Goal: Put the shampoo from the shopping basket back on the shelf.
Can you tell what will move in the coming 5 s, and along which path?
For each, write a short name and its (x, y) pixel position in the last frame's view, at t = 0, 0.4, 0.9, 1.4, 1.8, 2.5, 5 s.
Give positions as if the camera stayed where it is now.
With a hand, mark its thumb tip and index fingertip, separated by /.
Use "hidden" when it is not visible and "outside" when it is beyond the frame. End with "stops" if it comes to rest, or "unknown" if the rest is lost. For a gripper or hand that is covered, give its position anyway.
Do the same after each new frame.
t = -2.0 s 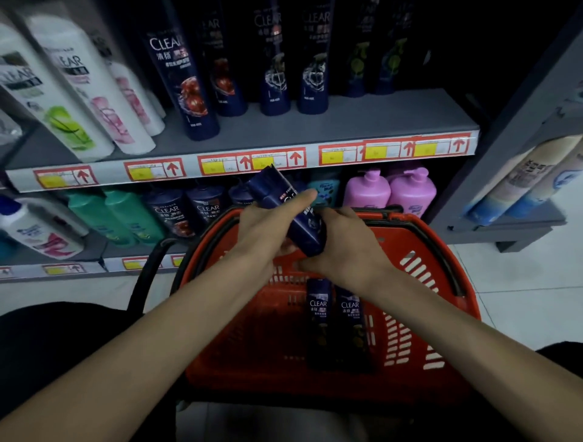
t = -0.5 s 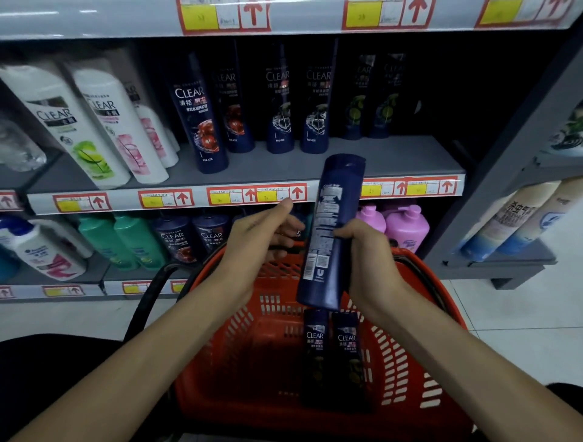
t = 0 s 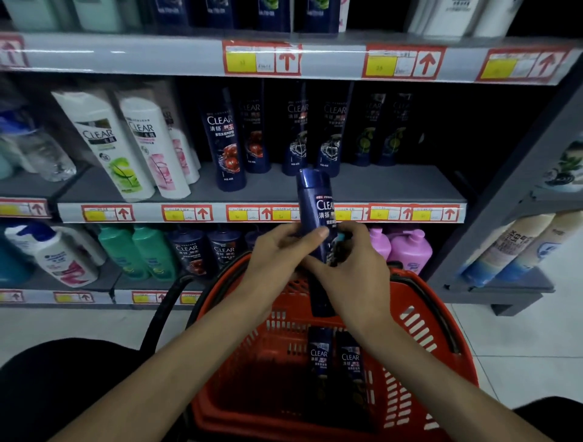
navy CLEAR shampoo bottle with silver graphic: (318, 239) (283, 232) (290, 183) (308, 142) stops
left hand: (323, 230)/(323, 226) (272, 207)/(301, 216) (288, 178)/(287, 177) (294, 156)/(289, 133) (300, 169)/(295, 137) (310, 185)/(303, 149) unknown
right hand: (298, 252)/(334, 226) (314, 244)/(317, 228) (273, 240)/(302, 218) (289, 177)/(309, 167) (299, 173)/(313, 159) (336, 214)/(374, 176) (396, 420)/(400, 412)

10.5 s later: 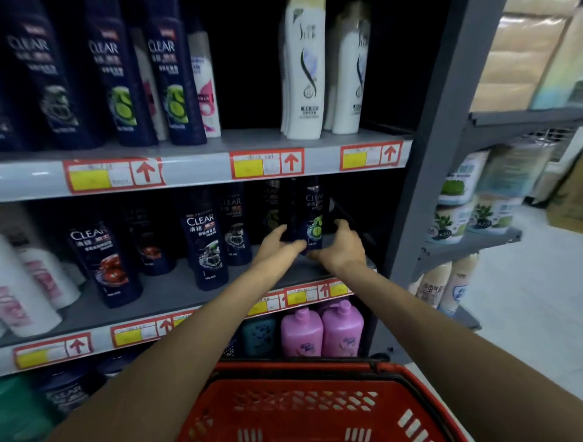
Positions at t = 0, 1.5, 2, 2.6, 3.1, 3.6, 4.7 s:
navy CLEAR shampoo bottle with lime graphic: hidden outside outside outside (333, 414) (332, 366) (310, 307)
left hand: (305, 239)/(287, 223) outside outside outside/(332, 441) (327, 365)/(330, 364) (316, 359)/(334, 371) (290, 317)/(301, 310)
right hand: (307, 255)/(334, 227) outside outside outside (328, 407)/(339, 374) (340, 360)/(332, 341) (286, 355)/(301, 326)

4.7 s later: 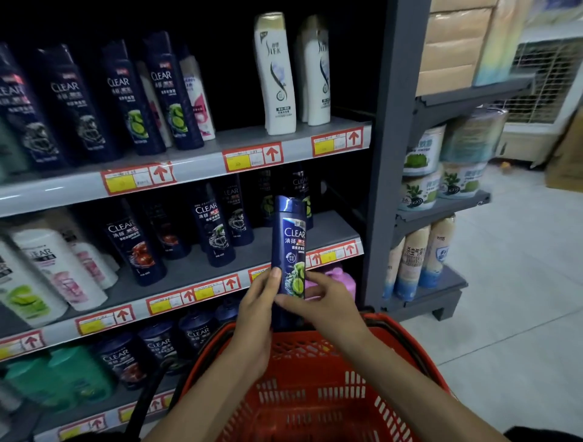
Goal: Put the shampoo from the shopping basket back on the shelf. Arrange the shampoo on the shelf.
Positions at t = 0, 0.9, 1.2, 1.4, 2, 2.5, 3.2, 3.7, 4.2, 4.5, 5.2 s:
navy CLEAR shampoo bottle with lime graphic: (290, 260) (278, 214) (276, 207) (275, 204) (274, 202) (274, 207) stops
red shopping basket: (314, 396) (314, 396) (314, 396) (314, 396) (314, 396) (314, 396) (314, 396) (314, 396) (311, 415) (277, 417) outside
left hand: (279, 271)/(288, 267) (272, 228)/(266, 217) (275, 227)/(264, 212) (278, 220)/(262, 201) (274, 221)/(259, 206) (279, 230)/(264, 207) (261, 250)/(252, 220) (264, 364)/(259, 328) (240, 432)/(248, 387) outside/(217, 406) outside
right hand: (277, 297)/(288, 278) (265, 241)/(278, 230) (272, 231)/(288, 217) (279, 222)/(290, 208) (277, 223)/(285, 209) (282, 237)/(292, 212) (290, 269)/(304, 226) (336, 397)/(332, 337) (389, 417)/(377, 381) (364, 407)/(348, 379) (253, 416)/(234, 395)

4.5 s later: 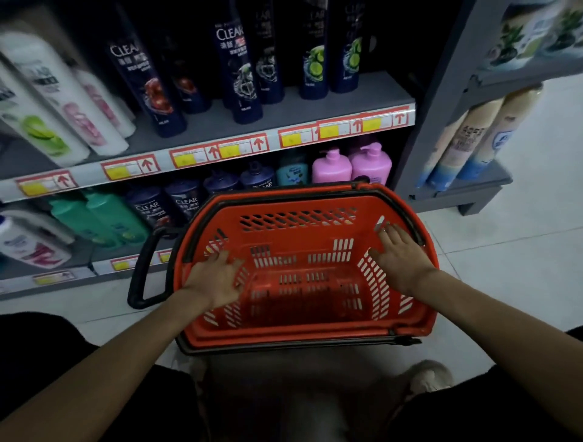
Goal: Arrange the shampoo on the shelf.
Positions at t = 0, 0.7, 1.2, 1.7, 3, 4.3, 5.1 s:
red shopping basket: (301, 269) (199, 284) (201, 286) (137, 253) stops
white CLEAR shampoo bottle with green graphic: (32, 118) (32, 118) (32, 118) (32, 118) (32, 118) outside outside
left hand: (247, 285)/(244, 256) (145, 316)/(134, 293) (124, 311)/(112, 291) (142, 309)/(122, 283) (51, 168)/(33, 164) outside outside
right hand: (382, 271)/(369, 249) (278, 267)/(260, 250) (269, 300)/(249, 275) (213, 305)/(200, 269) (81, 204)/(88, 182) (33, 127)/(69, 105) outside

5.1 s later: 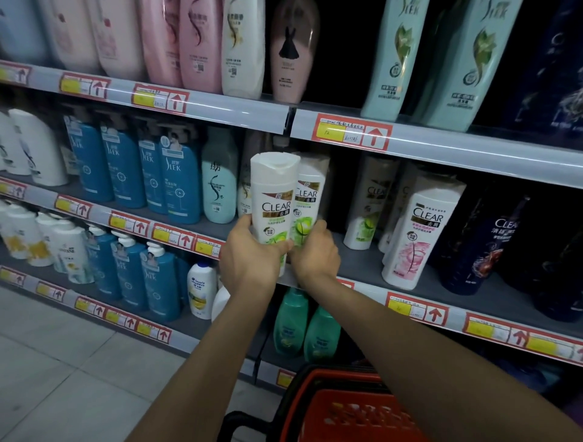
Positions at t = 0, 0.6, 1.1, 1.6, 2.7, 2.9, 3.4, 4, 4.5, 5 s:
white CLEAR shampoo bottle with green graphic: (273, 210) (307, 217) (317, 217) (320, 216) (359, 214) (362, 213) (362, 208) (369, 207) stops
white CLEAR shampoo bottle with green graphic: (307, 205) (305, 203) (304, 201) (304, 201) (304, 201) (304, 201) (304, 201) (304, 201) (308, 205) (323, 209)
left hand: (294, 239)/(267, 224) (326, 247)/(301, 228) (336, 245)/(312, 227) (338, 244)/(314, 228) (365, 245)/(351, 227) (349, 242)/(350, 237) (348, 253)/(344, 235) (341, 264)/(346, 234) (292, 240)/(293, 218) (297, 245)/(304, 220)
right hand: (291, 244)/(314, 230) (342, 245)/(366, 242) (352, 238)/(372, 240) (353, 234)/(376, 234) (355, 256)/(362, 254) (352, 254)/(364, 250) (350, 257)/(357, 242) (353, 259)/(358, 237) (327, 256)/(332, 229) (316, 250)/(319, 230)

